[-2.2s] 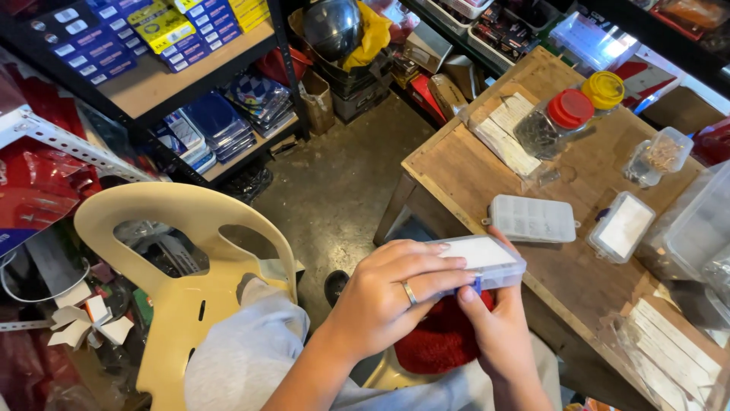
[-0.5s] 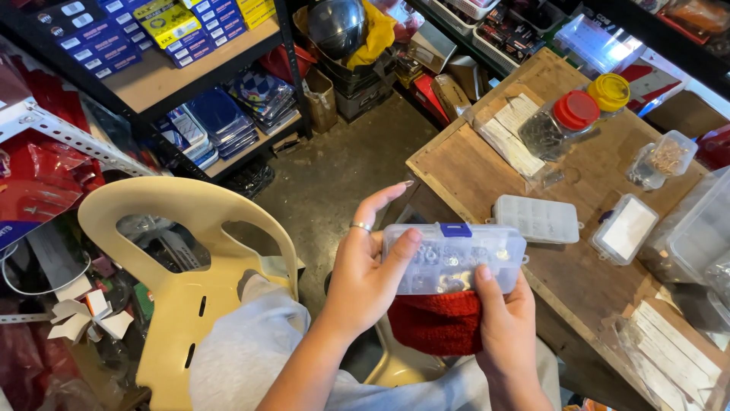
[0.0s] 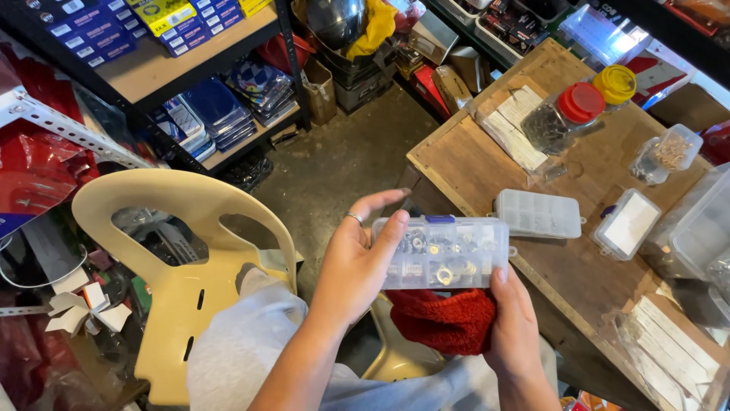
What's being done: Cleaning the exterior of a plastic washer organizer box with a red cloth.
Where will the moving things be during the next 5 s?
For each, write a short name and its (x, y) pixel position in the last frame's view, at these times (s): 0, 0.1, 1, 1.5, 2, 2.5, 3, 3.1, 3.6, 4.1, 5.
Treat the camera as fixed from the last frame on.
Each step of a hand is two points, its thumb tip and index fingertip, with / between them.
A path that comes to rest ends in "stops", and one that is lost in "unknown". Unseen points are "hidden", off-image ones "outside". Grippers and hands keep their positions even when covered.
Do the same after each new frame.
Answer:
clear plastic organizer box with white label and blue latch: (440, 252) (440, 253) (459, 269) (467, 272) (495, 280) (491, 285) (476, 274) (471, 272) (445, 263) (430, 258) (444, 264)
red cloth: (445, 320) (445, 320) (445, 330) (448, 330) (469, 335) (466, 338) (452, 334) (448, 334) (428, 338) (421, 339) (510, 309)
left hand: (402, 224)/(406, 195) (399, 219)/(417, 212) (431, 257)/(439, 232) (422, 267)/(441, 239) (426, 235)/(459, 241) (418, 234)/(454, 244) (404, 228)/(442, 238) (399, 223)/(441, 237) (372, 219)/(429, 224) (369, 211)/(407, 208) (406, 238)/(408, 188)
right hand: (500, 275)/(473, 253) (507, 274)/(473, 257) (499, 299)/(491, 274) (505, 305)/(501, 278) (542, 319)/(547, 281) (536, 330)/(546, 292) (517, 311)/(516, 284) (511, 307)/(503, 286) (476, 302)/(462, 287) (448, 305)/(444, 284) (476, 296)/(530, 238)

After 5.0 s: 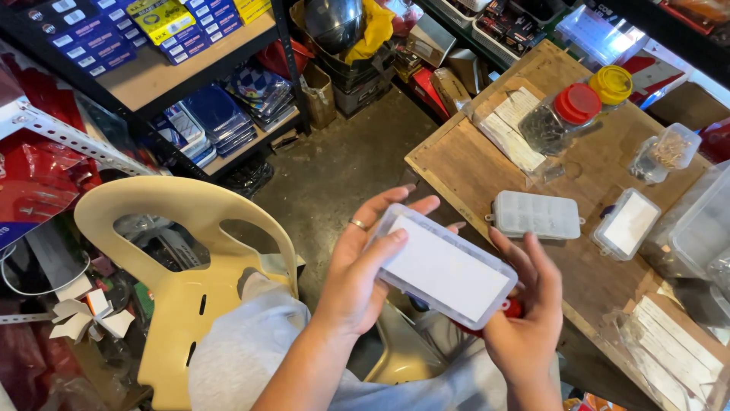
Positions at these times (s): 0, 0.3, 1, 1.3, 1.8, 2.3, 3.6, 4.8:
clear plastic organizer box with white label and blue latch: (440, 266) (434, 262) (391, 263) (381, 271) (386, 276) (372, 260) (411, 270) (611, 210)
red cloth: (509, 309) (428, 354) (512, 297) (419, 266) (399, 330) (408, 292) (432, 369) (533, 279)
left hand: (402, 240)/(404, 191) (391, 227)/(399, 196) (312, 232)/(371, 210) (342, 236)/(364, 220) (348, 211)/(375, 217) (310, 221)/(361, 200) (381, 207)/(430, 216) (404, 223)/(428, 230)
right hand: (475, 297)/(527, 239) (476, 298)/(466, 269) (603, 249)/(562, 218) (362, 263)/(382, 197) (367, 237)/(374, 176) (444, 254)/(415, 228) (453, 308)/(427, 318) (587, 243)/(618, 250)

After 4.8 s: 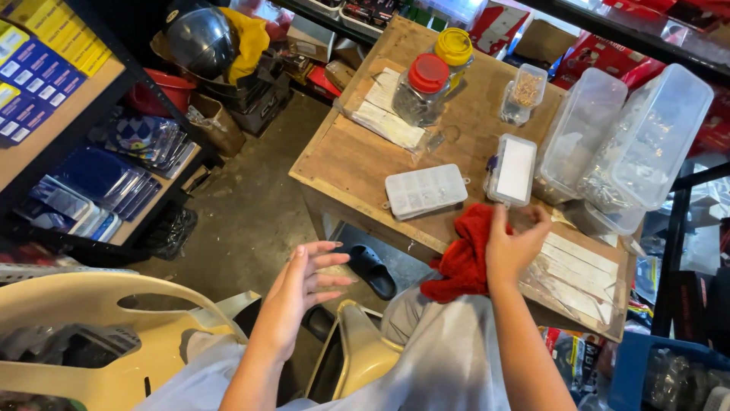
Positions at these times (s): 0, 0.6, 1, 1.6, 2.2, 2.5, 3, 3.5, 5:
clear plastic organizer box with white label and blue latch: (513, 170) (517, 167) (521, 167) (526, 166) (531, 167) (527, 167) (543, 202) (570, 218) (565, 207)
red cloth: (463, 257) (466, 253) (464, 253) (466, 253) (464, 256) (464, 255) (482, 279) (495, 290) (487, 288)
clear plastic organizer box with white label and blue latch: (523, 181) (523, 181) (523, 181) (523, 181) (523, 181) (523, 181) (523, 181) (532, 159) (515, 164)
left hand: (298, 250)/(333, 247) (317, 254)/(342, 256) (319, 263)/(339, 265) (328, 268)/(343, 265) (406, 327)/(411, 315) (425, 351)/(430, 335) (442, 329)/(446, 311) (525, 176)/(527, 149) (524, 194)/(491, 134)
right hand: (501, 208)/(530, 207) (488, 195)/(526, 197) (495, 190)/(519, 198) (485, 192)/(521, 201) (486, 188)/(520, 199) (480, 190)/(524, 195) (497, 229)/(518, 233) (513, 254)/(545, 246) (496, 247)/(546, 232)

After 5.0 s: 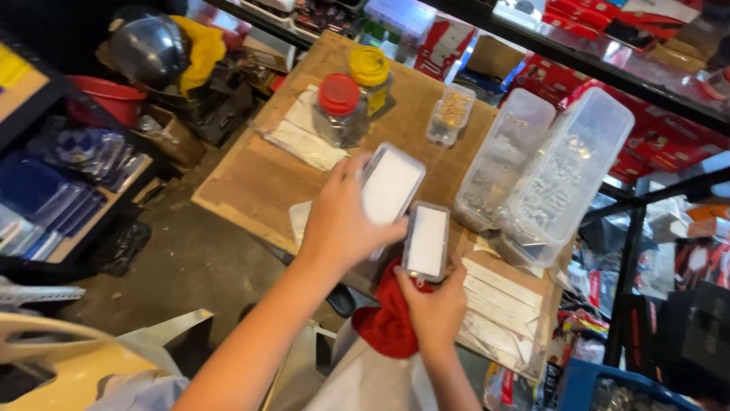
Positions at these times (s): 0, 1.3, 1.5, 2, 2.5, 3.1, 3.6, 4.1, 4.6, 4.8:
clear plastic organizer box with white label and blue latch: (427, 241) (350, 261) stops
red cloth: (388, 316) (307, 333) (171, 410) (115, 399) outside (161, 382) (158, 387) (153, 369) (157, 358) (127, 341)
clear plastic organizer box with white label and blue latch: (387, 191) (76, 399) (65, 400) (68, 386) (65, 376) (108, 355) (110, 352) (101, 355) (112, 348) (113, 347)
left hand: (400, 222)/(368, 157) outside/(82, 296) outside/(68, 306) (2, 367)/(26, 308) (3, 351)/(28, 299) (50, 330)/(67, 290) (50, 330)/(69, 292) (47, 333)/(64, 293) (49, 329)/(65, 296) (46, 329)/(76, 304)
right hand: (399, 273)/(453, 257) (310, 305)/(321, 276) (169, 389)/(155, 366) (109, 392)/(89, 371) (118, 390)/(107, 380) (131, 331)/(121, 327) (135, 355)/(132, 349) (130, 348)/(126, 342) (97, 310)/(100, 298) (95, 351)/(98, 314)

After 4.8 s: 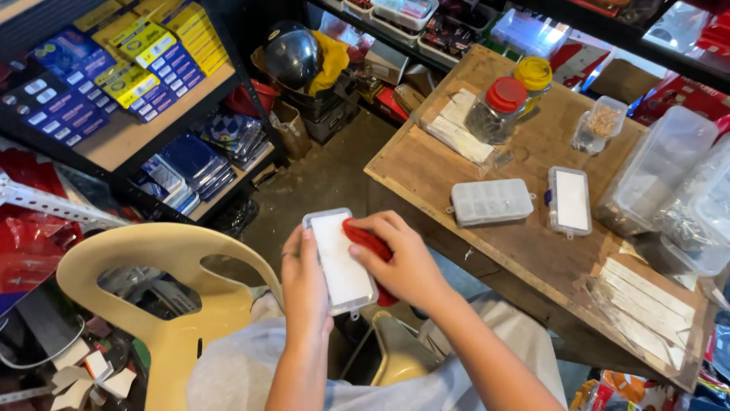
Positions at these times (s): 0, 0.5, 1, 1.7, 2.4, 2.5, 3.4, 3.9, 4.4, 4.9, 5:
red cloth: (371, 249) (382, 305) (386, 289) (385, 284) (379, 299) (393, 295) (370, 304) (423, 289) (412, 275) (406, 261) (399, 275)
clear plastic organizer box with white label and blue latch: (340, 260) (339, 259) (350, 266) (352, 261) (344, 260) (356, 267) (335, 255) (338, 260) (346, 266) (344, 261) (342, 259)
left hand: (310, 233)/(310, 224) (311, 235)/(309, 212) (322, 241)/(324, 219) (323, 237)/(324, 212) (319, 237)/(320, 218) (328, 241)/(331, 226) (309, 236)/(303, 210) (313, 236)/(311, 210) (320, 238)/(321, 211) (314, 235)/(318, 215) (315, 236)/(312, 210)
right hand: (351, 252)/(349, 226) (367, 281)/(356, 274) (372, 251)/(362, 247) (379, 252)/(366, 240) (377, 267)/(362, 257) (373, 233)/(364, 224) (369, 299)/(360, 267) (366, 295)/(362, 257) (362, 301)/(362, 263) (371, 280)/(361, 254) (372, 290)/(363, 261)

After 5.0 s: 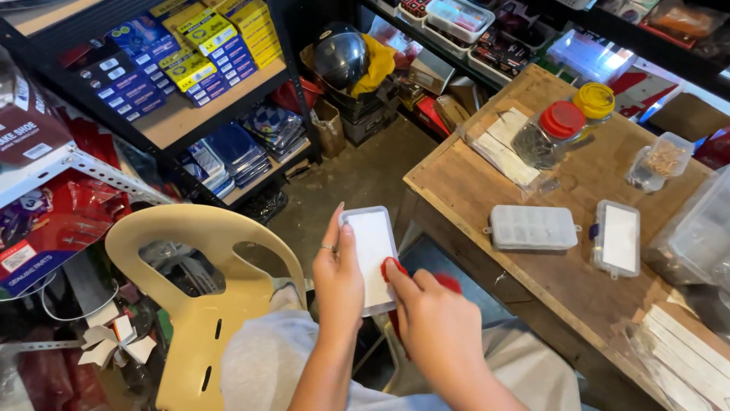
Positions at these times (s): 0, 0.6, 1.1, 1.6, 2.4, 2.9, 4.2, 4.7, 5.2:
red cloth: (428, 282) (414, 322) (392, 239) (405, 312) (405, 324) (426, 334) (381, 218) (365, 221) (398, 317)
clear plastic organizer box with white label and blue latch: (371, 259) (379, 265) (375, 267) (376, 266) (379, 261) (385, 261) (369, 262) stops
left hand: (347, 233)/(345, 207) (358, 237)/(358, 213) (356, 239)/(353, 218) (351, 238)/(354, 222) (361, 241)/(358, 196) (360, 235)/(360, 195) (368, 285)/(346, 198) stops
right hand: (399, 294)/(392, 264) (409, 266)/(397, 233) (397, 265)/(392, 240) (393, 248)/(384, 226) (398, 245)/(387, 208) (399, 247)/(380, 216) (384, 249)/(370, 201) (379, 256)/(356, 216) (376, 237)/(359, 210)

